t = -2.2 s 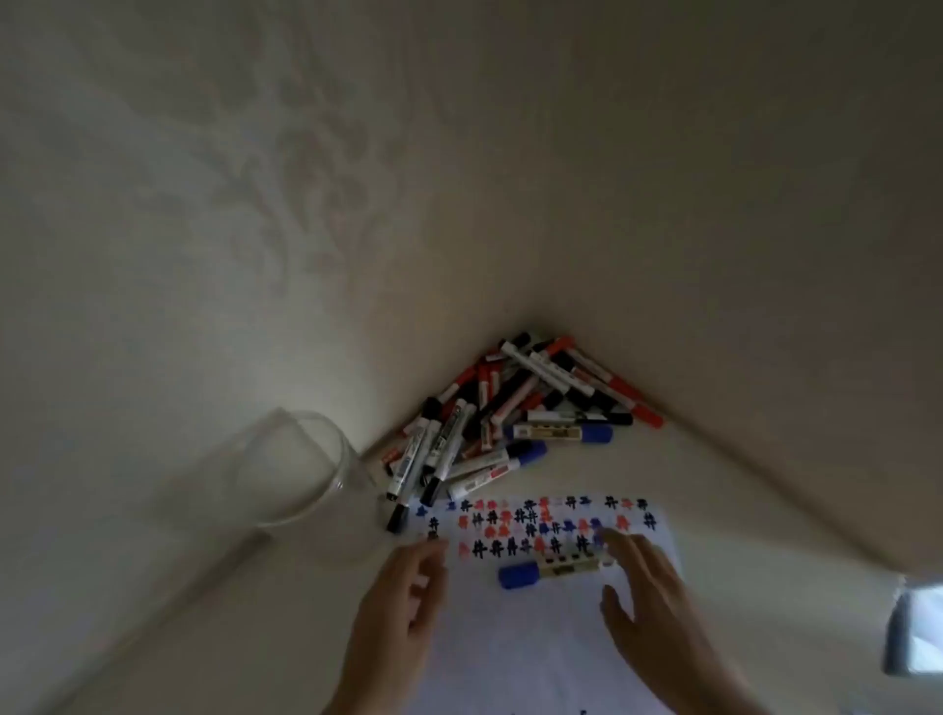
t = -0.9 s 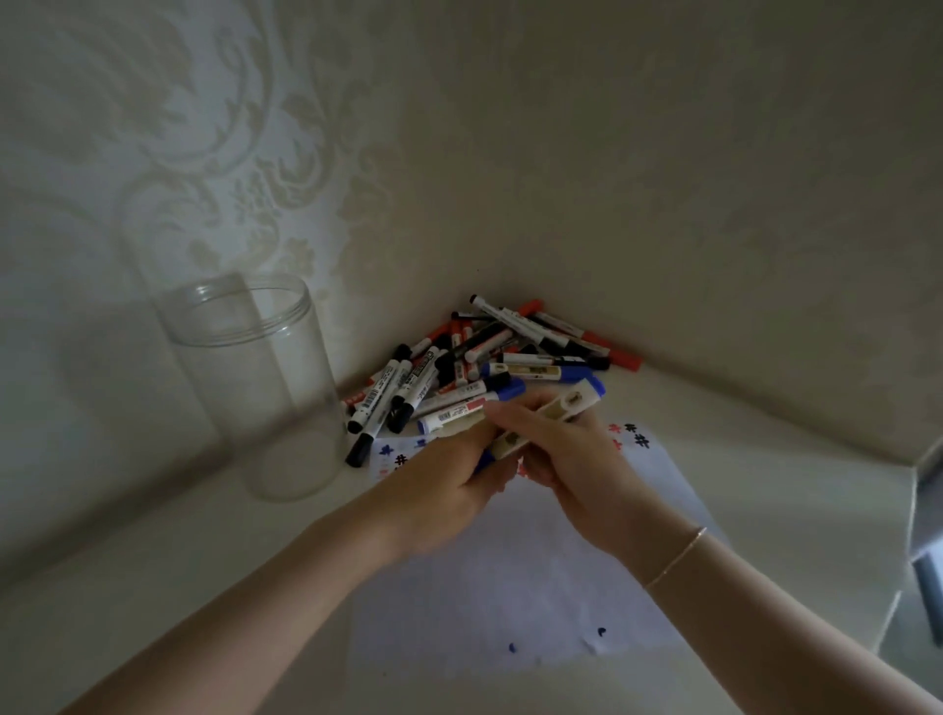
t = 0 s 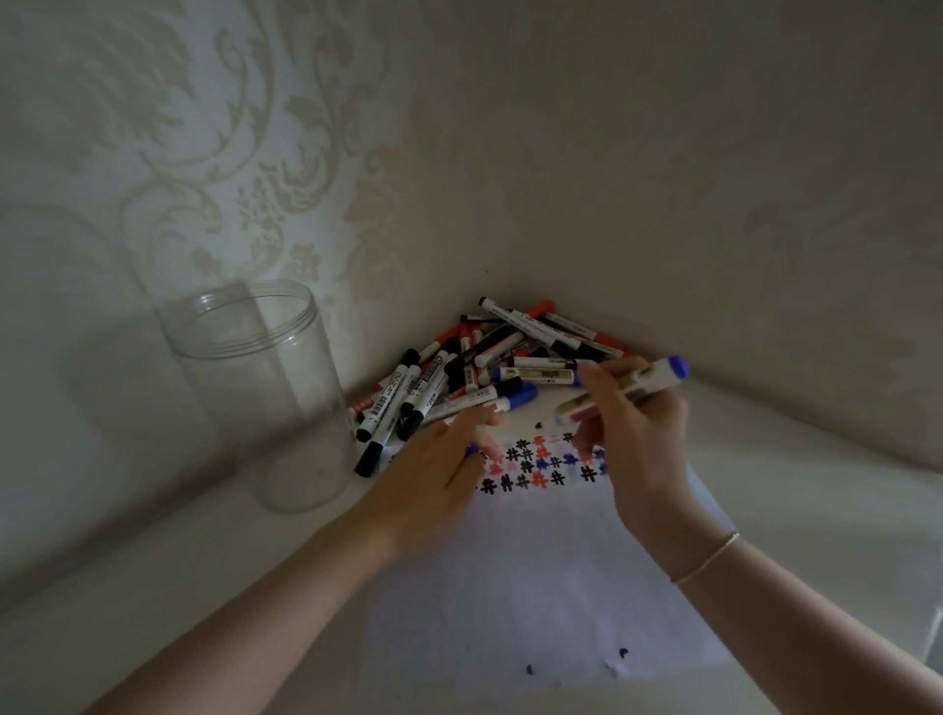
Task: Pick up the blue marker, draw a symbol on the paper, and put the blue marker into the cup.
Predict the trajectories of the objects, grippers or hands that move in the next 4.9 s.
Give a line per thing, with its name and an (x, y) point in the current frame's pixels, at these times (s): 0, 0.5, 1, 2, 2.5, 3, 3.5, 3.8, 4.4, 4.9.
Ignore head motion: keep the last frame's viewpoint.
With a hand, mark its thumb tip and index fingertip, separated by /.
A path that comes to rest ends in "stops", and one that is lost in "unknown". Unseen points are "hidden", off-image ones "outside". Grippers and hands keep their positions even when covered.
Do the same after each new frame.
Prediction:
blue marker with gold label: (620, 391) (661, 408) (549, 420) (467, 456) (475, 452) (474, 455) (571, 418) (631, 429) (621, 440) (612, 426)
blue marker cap: (474, 453) (495, 452) (495, 452) (495, 452) (495, 452) (495, 452) (495, 452) (495, 452) (533, 450) (533, 430)
left hand: (488, 443)/(508, 431) (489, 530)/(492, 469) (460, 520)/(450, 436) (436, 547)/(437, 458) (433, 555)/(437, 458) (421, 551)/(437, 456) (425, 549)/(438, 456) (443, 521)/(438, 447) (542, 448)/(555, 433) (564, 433)/(571, 427)
right hand: (583, 369)/(582, 386) (602, 411)/(605, 407) (481, 412)/(489, 433) (427, 464)/(439, 480) (433, 464)/(446, 474) (433, 464)/(447, 476) (524, 399)/(526, 402) (625, 414)/(631, 431) (621, 417)/(628, 441) (605, 405)/(622, 427)

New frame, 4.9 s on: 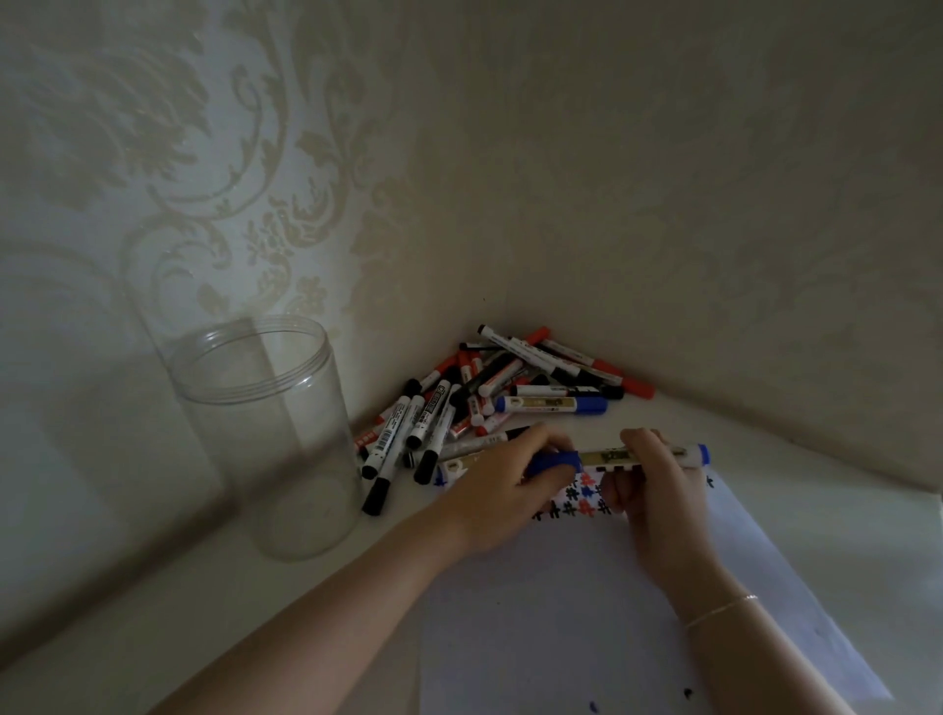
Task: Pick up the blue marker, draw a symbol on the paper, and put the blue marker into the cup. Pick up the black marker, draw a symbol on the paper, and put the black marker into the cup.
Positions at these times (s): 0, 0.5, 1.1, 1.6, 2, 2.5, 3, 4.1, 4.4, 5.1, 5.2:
blue marker with gold label: (629, 458) (585, 451) (523, 353) (230, 261) (308, 382) (288, 461) stops
blue marker cap: (553, 464) hidden hidden (177, 169) (218, 328) (249, 453) stops
slim black marker with white barrel: (439, 439) (439, 439) (439, 439) (439, 439) (426, 454) (552, 348) (494, 374) (717, 356) (732, 405) (653, 471) (612, 500)
black marker cap: (426, 469) (426, 469) (426, 469) (426, 469) (418, 471) (609, 309) hidden hidden (586, 446) (596, 430) (596, 430)
left hand: (581, 466)/(586, 459) (549, 428)/(528, 467) (508, 294)/(479, 332) (230, 192)/(228, 196) (314, 386)/(310, 373) (512, 407)/(501, 367) (499, 404)/(483, 439) (536, 427)/(557, 414) (607, 447)/(602, 417) (505, 620)/(495, 497) (515, 624)/(502, 505)
right hand: (617, 436)/(637, 459) (615, 420)/(625, 468) (557, 333)/(561, 381) (466, 442)/(422, 418) (473, 476)/(443, 454) (534, 336)/(535, 328) (512, 402)/(489, 357) (673, 329)/(663, 352) (699, 362)/(683, 384) (588, 449)/(583, 453) (542, 488)/(545, 489)

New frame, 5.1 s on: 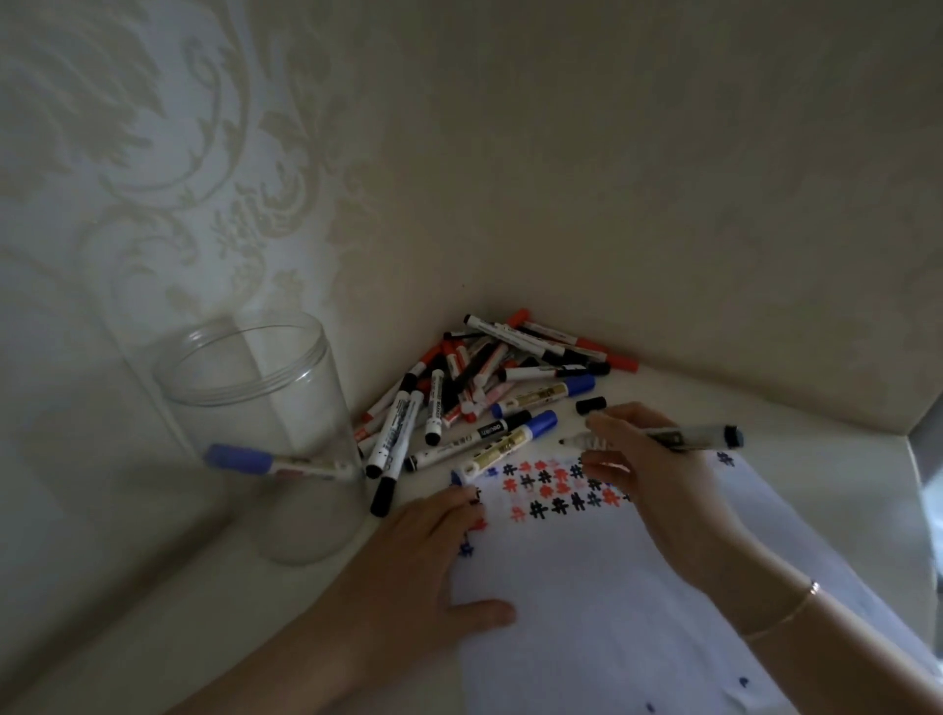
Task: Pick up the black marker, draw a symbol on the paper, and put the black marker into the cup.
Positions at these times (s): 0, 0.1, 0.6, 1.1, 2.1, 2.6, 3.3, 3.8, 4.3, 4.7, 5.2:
slim black marker with white barrel: (656, 439) (618, 473) (587, 501) (572, 510) (584, 496) (620, 474) (573, 398) (600, 373) (617, 367) (637, 369) (619, 377)
black marker cap: (591, 404) (591, 404) (591, 404) (591, 404) (591, 404) (591, 404) (547, 393) (526, 396) (500, 400) (500, 402) (516, 406)
left hand: (524, 604)/(497, 482) (534, 607)/(505, 490) (537, 621)/(505, 484) (534, 627)/(502, 486) (534, 624)/(502, 486) (496, 503)/(486, 452) (516, 422)/(512, 411) (512, 395)/(499, 403) (518, 408)/(504, 399) (500, 390)/(506, 395) (516, 400)/(529, 406)
right hand: (589, 424)/(583, 429) (547, 467)/(550, 469) (538, 499)/(548, 522) (527, 507)/(534, 527) (538, 505)/(552, 519) (561, 449)/(569, 438) (545, 405)/(545, 371) (543, 356)/(526, 348) (585, 339)/(550, 377) (606, 337)/(565, 375) (587, 354)/(557, 384)

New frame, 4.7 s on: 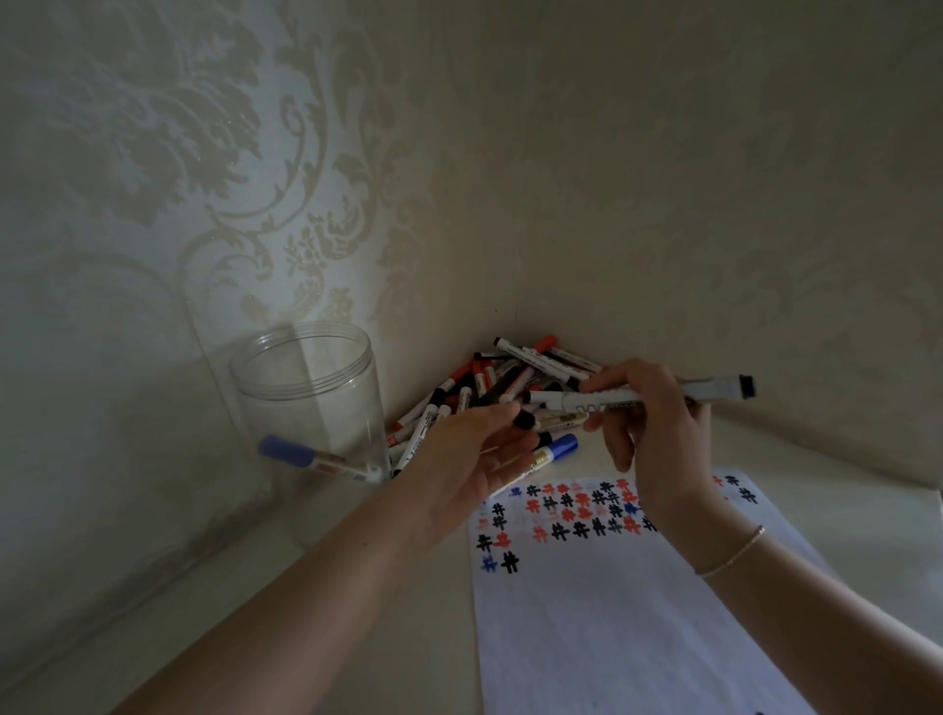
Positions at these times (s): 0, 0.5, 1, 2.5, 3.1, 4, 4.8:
slim black marker with white barrel: (648, 397) (633, 405) (611, 417) (339, 403) (343, 442) stops
black marker cap: (523, 420) (537, 425) (525, 456) hidden hidden hidden hidden
black marker with white barrel: (423, 454) (423, 454) (423, 454) (415, 468) (509, 344) (584, 367) (631, 362)
black marker cap: hidden hidden hidden (405, 499) (482, 288) hidden hidden
left hand: (524, 409)/(529, 415) (538, 420)/(550, 426) (548, 434)/(562, 448) (329, 322)/(314, 333) (471, 377)/(470, 304) (557, 401)/(564, 439) (597, 399)/(620, 452)
right hand: (623, 367)/(585, 399) (607, 382)/(577, 407) (587, 383)/(576, 425) (452, 509)/(426, 487) (487, 331)/(479, 317) (518, 376)/(517, 408) (560, 379)/(580, 402)

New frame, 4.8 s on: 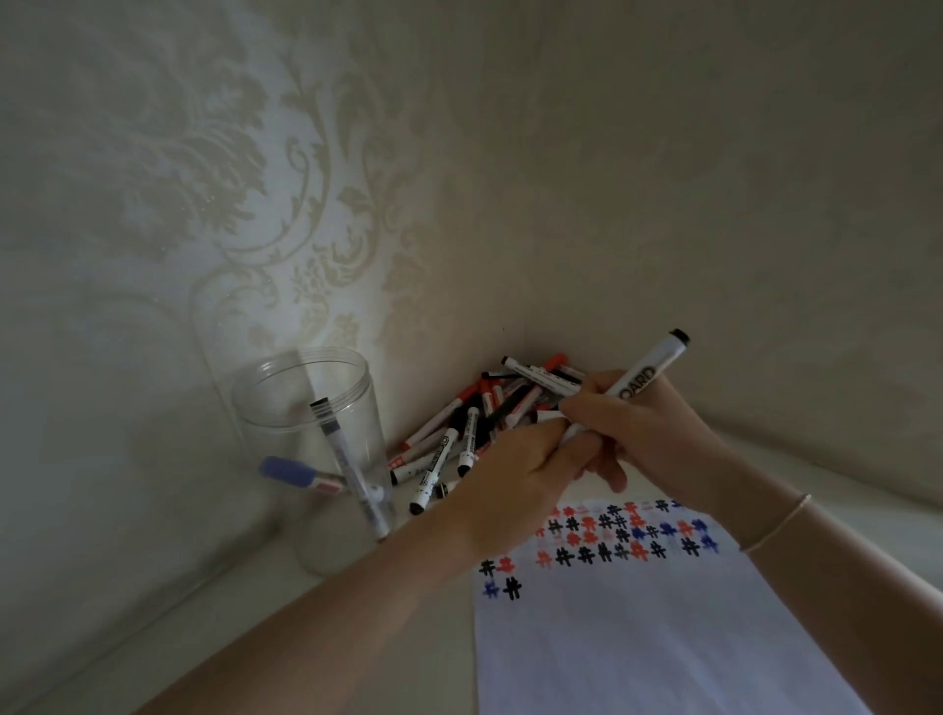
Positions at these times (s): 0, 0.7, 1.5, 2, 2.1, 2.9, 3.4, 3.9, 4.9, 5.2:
black marker with white barrel: (622, 391) (709, 419) (611, 518) (597, 521) (594, 520) (593, 522) (657, 496) (620, 494) (574, 480) (568, 488)
black marker cap: hidden (582, 483) (596, 483) (596, 483) (596, 483) (596, 483) (596, 483) (588, 472) (478, 487) (487, 498)
left hand: (593, 424)/(619, 478) (592, 486)/(601, 450) (540, 665)/(531, 523) (537, 664)/(530, 529) (535, 666)/(529, 526) (535, 666)/(529, 531) (535, 666)/(529, 526) (533, 641)/(526, 516) (461, 488)/(477, 478) (475, 497)/(485, 489)
right hand: (558, 403)/(578, 427) (652, 409)/(658, 435) (543, 508)/(553, 531) (549, 534)/(559, 546) (550, 534)/(568, 544) (550, 536)/(563, 544) (587, 467)/(591, 476) (594, 485)/(587, 469) (530, 460)/(537, 473) (521, 468)/(531, 480)

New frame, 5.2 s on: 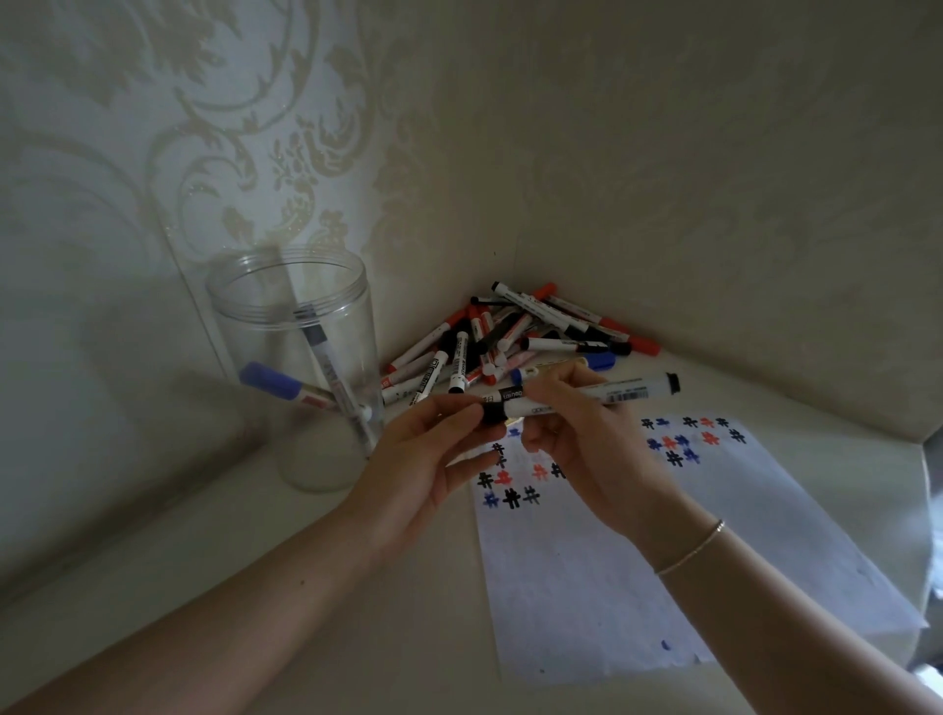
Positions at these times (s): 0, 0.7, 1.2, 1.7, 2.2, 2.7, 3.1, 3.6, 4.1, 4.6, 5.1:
black marker with white barrel: (585, 398) (501, 433) (501, 304) (289, 228) (316, 391) (285, 398) stops
black marker cap: (491, 413) (452, 356) (411, 296) (342, 316) (290, 332) (252, 356) stops
thick black marker with white barrel: (432, 377) (432, 377) (432, 377) (425, 405) (481, 281) (595, 260) (594, 287) (661, 284) (676, 350) (639, 427) (625, 432)
wide black marker cap: hidden hidden hidden hidden (455, 314) (524, 312) (515, 339) (486, 392) (464, 432) (446, 465) (446, 465)
left hand: (477, 412)/(487, 404) (470, 420)/(461, 438) (480, 290)/(471, 286) (264, 81)/(264, 81) (324, 287)/(320, 311) (577, 305)/(592, 268) (568, 322)/(579, 350) (516, 382)/(521, 371) (484, 456)/(483, 440) (560, 581)/(589, 514) (557, 582)/(584, 517)
right hand: (527, 383)/(539, 394) (518, 382)/(543, 434) (555, 248)/(561, 318) (441, 372)/(415, 360) (470, 281)/(472, 284) (531, 249)/(564, 270) (519, 303)/(544, 321) (593, 290)/(620, 306) (610, 342)/(621, 355) (567, 424)/(582, 444) (577, 442)/(589, 456)

